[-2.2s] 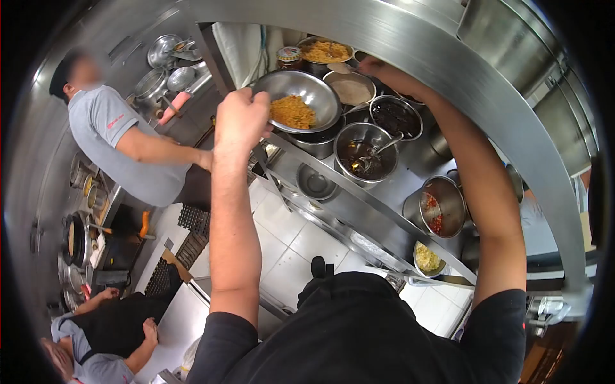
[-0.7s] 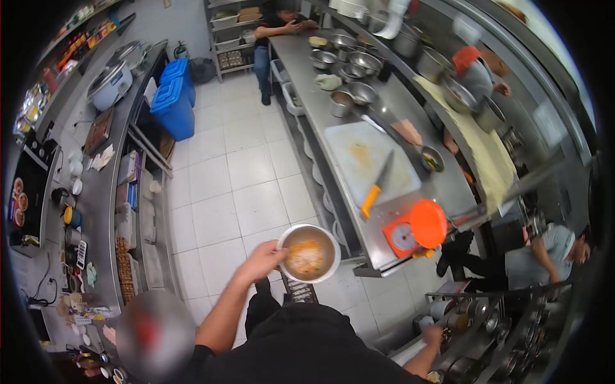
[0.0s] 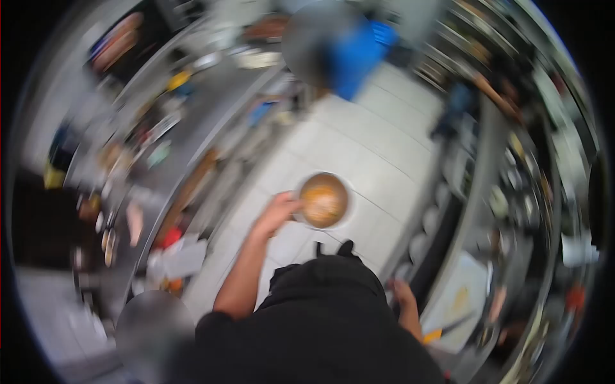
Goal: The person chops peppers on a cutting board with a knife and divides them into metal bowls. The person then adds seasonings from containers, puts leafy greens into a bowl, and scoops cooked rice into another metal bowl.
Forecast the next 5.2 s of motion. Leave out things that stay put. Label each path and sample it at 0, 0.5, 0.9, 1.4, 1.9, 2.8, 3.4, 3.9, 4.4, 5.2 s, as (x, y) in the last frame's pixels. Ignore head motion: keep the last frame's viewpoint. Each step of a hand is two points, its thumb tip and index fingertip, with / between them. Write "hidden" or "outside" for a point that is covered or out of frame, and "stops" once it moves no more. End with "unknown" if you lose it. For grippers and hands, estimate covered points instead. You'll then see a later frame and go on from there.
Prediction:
metal bowl with orange shredded food: (323, 200) (383, 144) (385, 134) (481, 214) hidden hidden hidden hidden (492, 215) (492, 215)
left hand: (303, 203)/(303, 205) (343, 157)/(343, 159) (353, 140)/(349, 145) (296, 106)/(294, 111) (301, 90)/(297, 96) (265, 58)/(260, 60) (265, 62)/(258, 65) (276, 63)/(270, 66) (290, 60)/(284, 61) (374, 88)/(369, 86)
right hand: (387, 284)/(386, 281) (408, 190)/(405, 189) (389, 153)/(384, 154) (473, 209)/(471, 207) (435, 158)/(435, 156) (353, 72)/(355, 74) (375, 79)/(375, 81) (376, 89)/(376, 90) (390, 104)/(391, 110) (566, 196)/(573, 196)

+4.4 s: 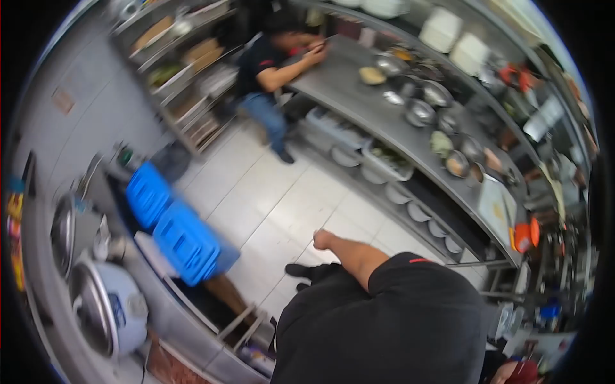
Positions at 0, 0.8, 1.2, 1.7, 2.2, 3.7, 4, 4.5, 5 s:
clear plastic tub of greens: hidden (525, 110) (525, 110) (485, 130) (443, 117) (418, 128) (430, 132) (443, 139) (432, 125)
clear round plastic lid: hidden (524, 104) (522, 104) (488, 128) (456, 112) (434, 121) stops
pinch of leafy greens: hidden hidden hidden hidden hidden hidden hidden (451, 133) (456, 160)
left hand: (252, 367)/(250, 371) (310, 273)/(302, 277) (394, 168)/(383, 164) (466, 115)/(475, 124) (433, 107)/(442, 113) (407, 110)/(417, 122) (417, 114)/(428, 125) (433, 120)/(441, 132) (421, 109)/(432, 121)
right hand: (316, 245)/(319, 242) (518, 119)/(523, 114) (524, 115)/(528, 113) (494, 145)/(498, 142) (463, 127)/(466, 127) (421, 118)/(422, 113) (435, 123)/(434, 120) (453, 130)/(453, 125) (460, 156)/(462, 153)

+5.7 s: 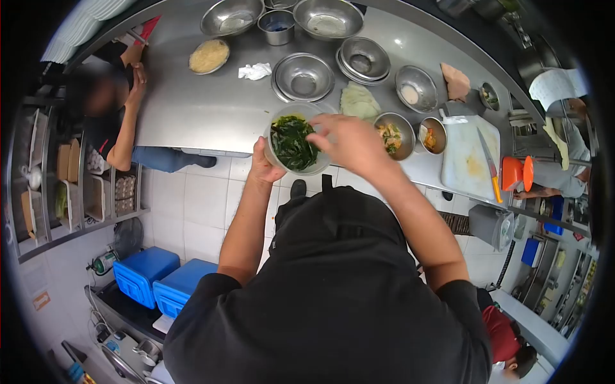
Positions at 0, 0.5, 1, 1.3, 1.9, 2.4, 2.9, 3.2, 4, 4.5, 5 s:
clear plastic tub of greens: (299, 140) (301, 143) (263, 132) (252, 144) (235, 148) (249, 131) (310, 130) (380, 135) (501, 67) (497, 33) (497, 32)
clear round plastic lid: (319, 118) (319, 118) (319, 118) (319, 118) (322, 128) (318, 151) (326, 133) (411, 148) (510, 55) (509, 27) hidden
left hand: (257, 136)/(297, 121) (259, 138)/(297, 121) (223, 141)/(259, 114) (214, 152)/(247, 122) (202, 157)/(234, 133) (214, 132)/(246, 117) (282, 112)/(315, 109) (362, 113)/(376, 115) (522, 64)/(495, 48) (532, 35)/(473, 4) (480, 44)/(446, 32)
right hand: (320, 135)/(323, 123) (330, 122)/(329, 113) (401, 135)/(406, 131) (387, 133)/(395, 128) (323, 167)/(320, 150) (331, 160)/(331, 148) (346, 123)/(350, 112) (436, 140)/(416, 120) (478, 176)/(466, 159) (463, 172)/(453, 168) (411, 154)/(402, 159)

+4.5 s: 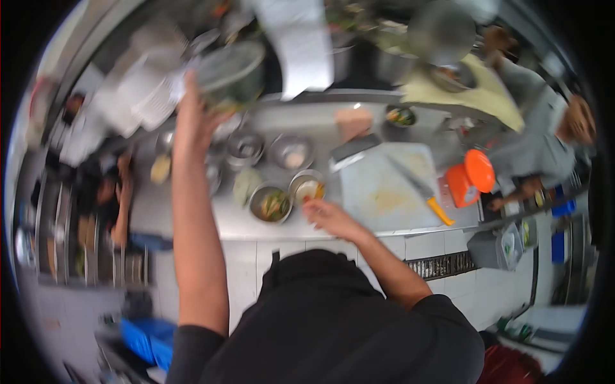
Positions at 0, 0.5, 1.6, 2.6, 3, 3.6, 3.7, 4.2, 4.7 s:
metal bowl with orange shredded food: (271, 204) (271, 203) (436, 129) hidden hidden hidden hidden hidden hidden
clear plastic tub of greens: (231, 79) (246, 71) (246, 71) (246, 71) (246, 71) hidden hidden hidden hidden
clear round plastic lid: (229, 64) hidden (242, 56) (242, 56) (242, 56) hidden hidden hidden hidden
small empty steel bowl: (204, 176) (204, 176) (204, 176) (194, 171) (230, 191) (213, 194) (213, 194) hidden hidden
steel mixing bowl: hidden hidden hidden (191, 190) (189, 188) (159, 230) (167, 256) (165, 259) (161, 237)
left hand: (189, 74)/(198, 83) (205, 111)/(199, 119) (218, 200)/(218, 204) (183, 192)/(181, 197) (178, 190)/(176, 190) (154, 242)/(162, 243) (163, 266)/(167, 265) (162, 267)/(164, 264) (158, 241)/(158, 240)
right hand: (305, 213)/(304, 212) (284, 213)/(289, 220) (437, 134)/(433, 135) (203, 169)/(210, 166) (244, 193)/(250, 196) (200, 254)/(201, 250) (191, 253)/(191, 246) (199, 228)/(204, 213) (190, 220)/(195, 207)

